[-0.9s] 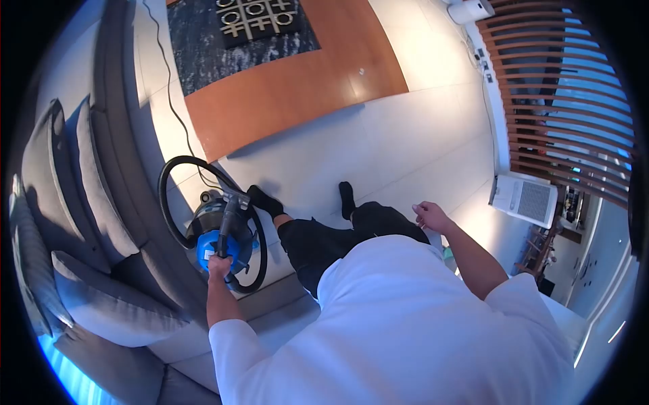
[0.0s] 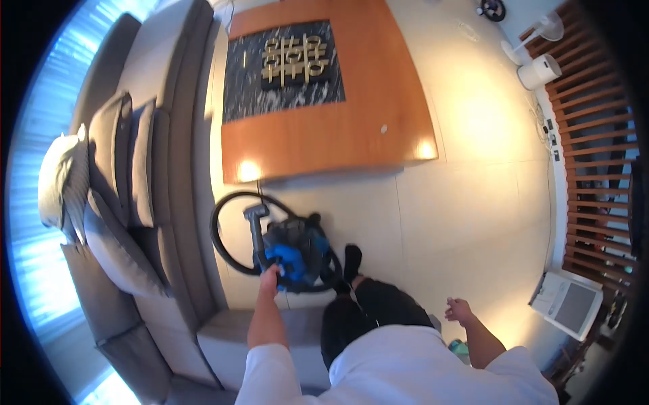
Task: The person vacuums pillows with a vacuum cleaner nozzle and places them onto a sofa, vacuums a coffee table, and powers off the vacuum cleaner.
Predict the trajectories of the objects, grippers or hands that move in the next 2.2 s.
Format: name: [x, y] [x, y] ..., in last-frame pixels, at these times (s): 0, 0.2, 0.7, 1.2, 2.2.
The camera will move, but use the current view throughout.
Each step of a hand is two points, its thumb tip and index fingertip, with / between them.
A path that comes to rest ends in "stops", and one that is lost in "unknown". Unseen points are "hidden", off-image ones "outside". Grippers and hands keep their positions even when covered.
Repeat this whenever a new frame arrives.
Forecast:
blue and black vacuum cleaner with hose: [292, 253] [306, 252] [319, 242] [316, 240] [236, 273]
left hand: [279, 267]/[279, 266] [294, 265]/[294, 265] [304, 246]/[308, 245] [306, 261]/[308, 272] [182, 335]/[187, 339]
right hand: [448, 297]/[447, 304] [450, 294]/[448, 301] [453, 317]/[450, 324] [440, 319]/[436, 325] [237, 287]/[246, 291]

